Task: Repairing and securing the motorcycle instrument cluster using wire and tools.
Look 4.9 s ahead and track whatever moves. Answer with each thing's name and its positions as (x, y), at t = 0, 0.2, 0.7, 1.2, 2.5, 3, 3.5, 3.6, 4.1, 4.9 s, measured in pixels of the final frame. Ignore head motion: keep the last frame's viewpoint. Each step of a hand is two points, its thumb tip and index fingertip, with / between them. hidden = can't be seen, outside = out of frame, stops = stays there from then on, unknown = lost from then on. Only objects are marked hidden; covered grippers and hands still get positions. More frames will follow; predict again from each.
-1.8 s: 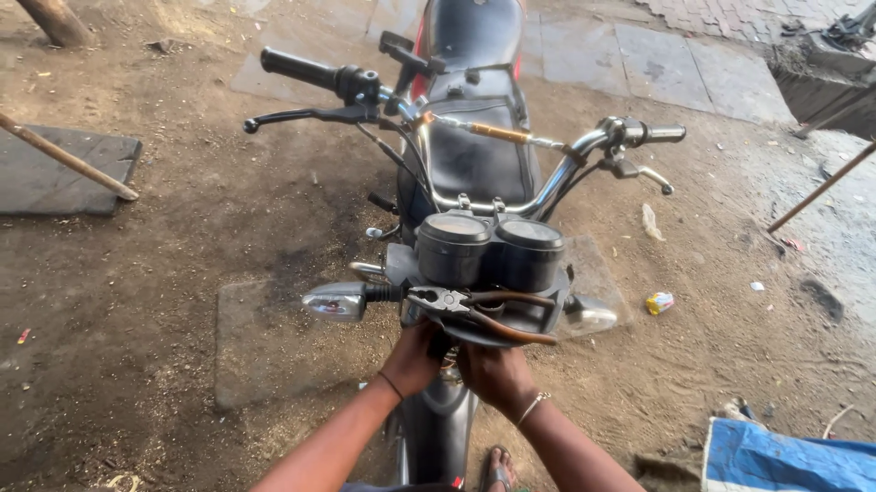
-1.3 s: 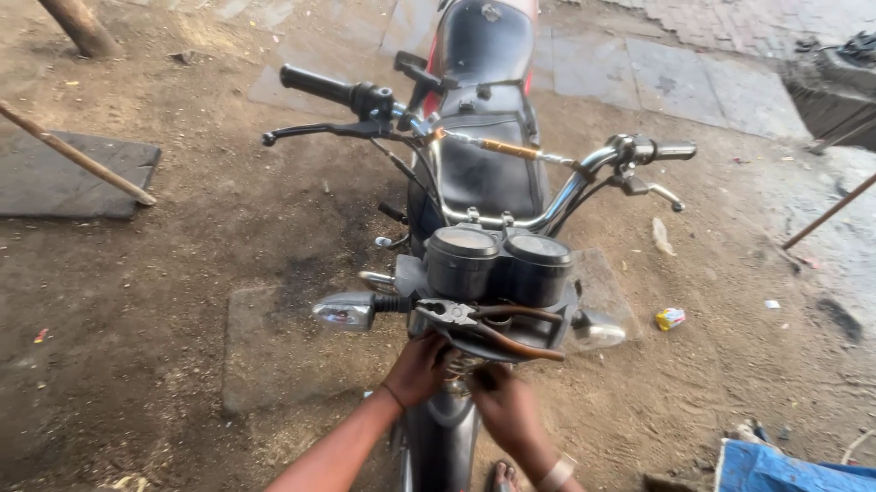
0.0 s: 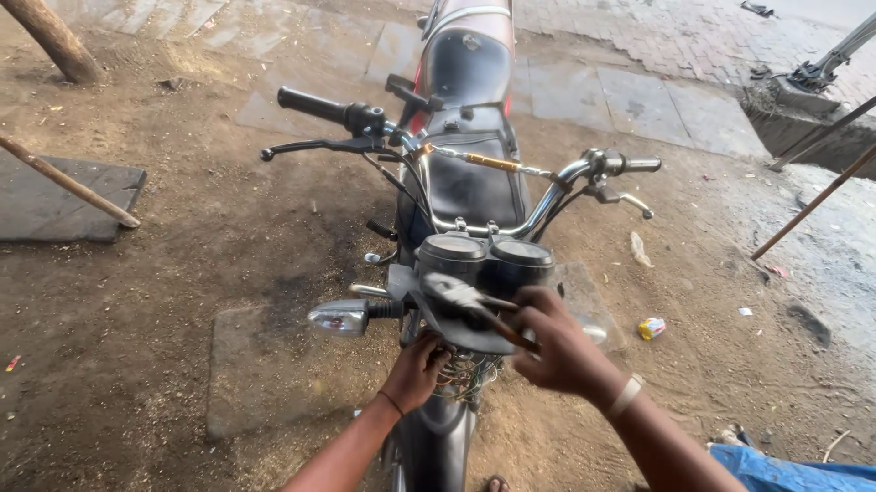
pliers with orange-brown handles: (482, 306) (555, 398) (511, 438) (509, 392) (492, 403) (502, 381) (504, 381) (500, 388) (501, 408) (502, 379)
right hand: (518, 350)/(518, 340) (563, 429)/(548, 399) (530, 486)/(519, 474) (553, 427)/(518, 390) (513, 452)/(507, 453) (543, 406)/(530, 364) (529, 400)/(527, 392) (521, 414)/(521, 416) (532, 444)/(507, 418) (531, 397)/(521, 368)

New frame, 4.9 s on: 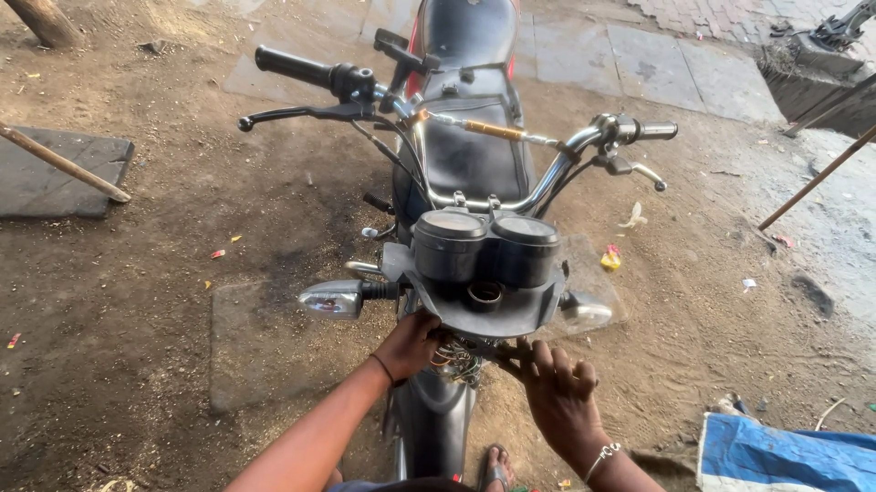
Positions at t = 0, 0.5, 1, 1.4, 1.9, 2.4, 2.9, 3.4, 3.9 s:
pliers with orange-brown handles: (506, 358) (505, 357) (504, 366) (499, 382) (494, 395) (578, 408) (482, 323) (477, 339) (488, 322)
roll of black electrical tape: (485, 295) (485, 295) (485, 295) (485, 295) (485, 295) (485, 295) (494, 307) (503, 318) (512, 329)
left hand: (440, 338)/(452, 330) (445, 337)/(448, 335) (446, 336)/(449, 336) (445, 337)/(447, 340) (443, 339)/(446, 340) (456, 354)/(447, 347) (453, 353)/(442, 346) (465, 368)/(445, 354) (456, 359)/(444, 361)
right hand: (536, 376)/(526, 347) (534, 376)/(526, 345) (526, 385)/(529, 391) (518, 418)/(515, 425) (509, 442)/(499, 438) (592, 427)/(581, 414) (504, 358)/(506, 346) (505, 380)/(505, 350) (517, 338)/(499, 323)

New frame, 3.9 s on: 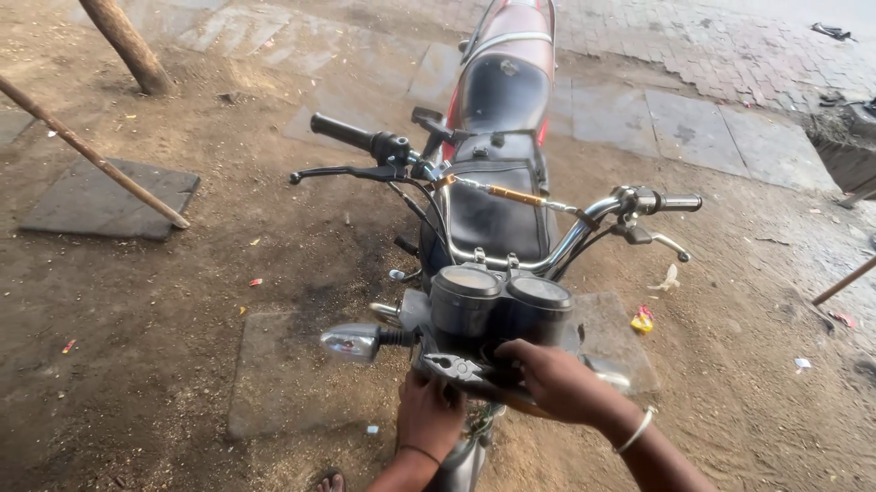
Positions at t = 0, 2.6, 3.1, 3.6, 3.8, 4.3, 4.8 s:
roll of black electrical tape: (506, 358) (522, 337) (512, 342) (500, 348) (498, 335) (491, 359) (509, 366)
right hand: (518, 370)/(502, 354) (500, 365)/(511, 347) unknown

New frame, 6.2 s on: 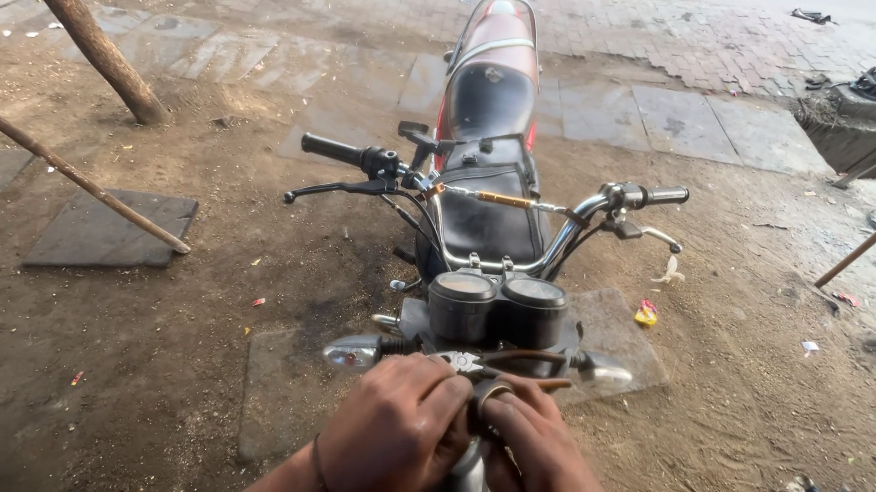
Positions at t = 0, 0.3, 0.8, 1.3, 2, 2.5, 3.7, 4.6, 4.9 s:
roll of black electrical tape: (491, 406) (488, 419) (487, 433) (479, 445) (476, 444) (459, 469) (465, 441) (464, 435) (471, 432)
left hand: (467, 422)/(462, 390) (472, 440)/(465, 398) (463, 447)/(460, 410) (468, 452)/(451, 431) (449, 455)/(447, 433) (426, 443)/(442, 439) (442, 421)/(444, 421) (437, 419)/(440, 422) (449, 427)/(451, 385)
right hand: (496, 444)/(478, 411) (492, 456)/(473, 426) (491, 468)/(472, 433) (495, 483)/(466, 458) (486, 484)/(466, 455) outside/(446, 481) (489, 491)/(461, 458) (464, 458)/(459, 452) (473, 452)/(461, 448)

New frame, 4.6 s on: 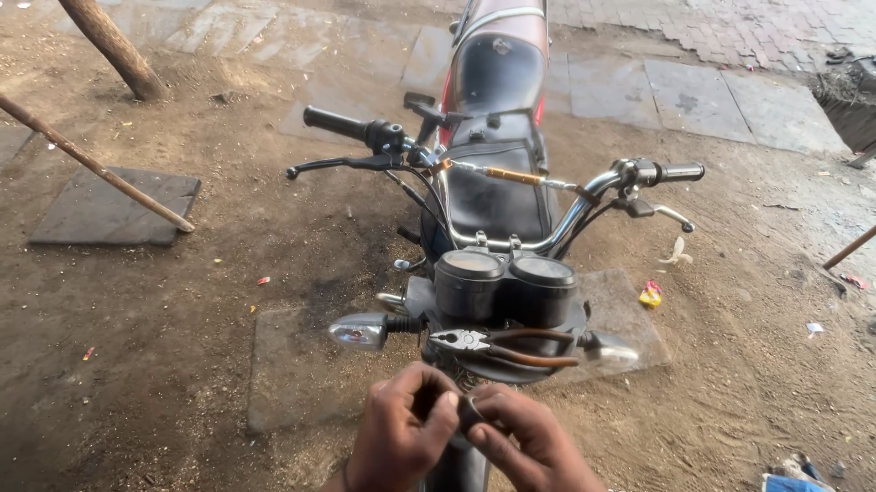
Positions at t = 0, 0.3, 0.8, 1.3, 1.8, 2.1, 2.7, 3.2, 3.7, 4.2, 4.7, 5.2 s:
roll of black electrical tape: (472, 414) (480, 411) (476, 449) (481, 480) hidden hidden hidden hidden hidden hidden hidden hidden
left hand: (446, 398)/(449, 402) (459, 406)/(461, 365) (461, 436)/(465, 418) (422, 417)/(430, 413) (474, 395)/(469, 393) (459, 381)/(462, 378) (464, 379)/(458, 372) (485, 391)/(477, 382) (473, 403)/(472, 385) (491, 427)/(473, 390) (475, 402)/(479, 392) (489, 396)/(484, 391)
right hand: (473, 437)/(467, 431) (482, 430)/(469, 427) (471, 475)/(467, 459) outside/(479, 491) (517, 412)/(509, 414) (501, 390)/(498, 379) (496, 385)/(493, 365) (497, 378)/(488, 368) (507, 373)/(493, 376) (490, 354)/(484, 366) (503, 353)/(490, 374) (509, 376)/(502, 394)

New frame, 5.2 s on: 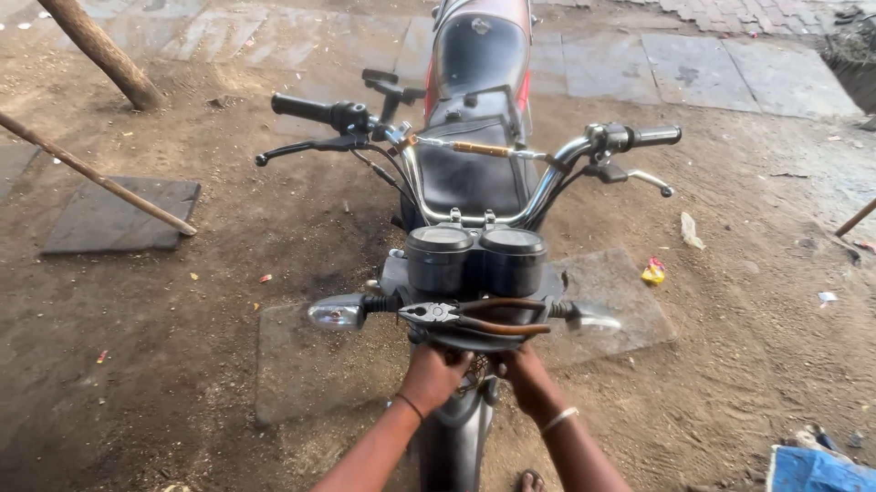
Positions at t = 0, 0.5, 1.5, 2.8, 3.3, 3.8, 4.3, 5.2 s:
left hand: (473, 355)/(469, 351) (440, 350)/(455, 336) (434, 331)/(435, 328) (427, 332)/(431, 322) (452, 342)/(445, 323) (439, 352)/(432, 332) (447, 360)/(448, 349) (444, 349)/(442, 341)
right hand: (493, 336)/(488, 355) (481, 327)/(469, 338) (466, 332)/(459, 330) (478, 334)/(470, 350) (491, 327)/(473, 339) (481, 354)/(471, 348) (488, 360)/(475, 355) (486, 366)/(476, 360)

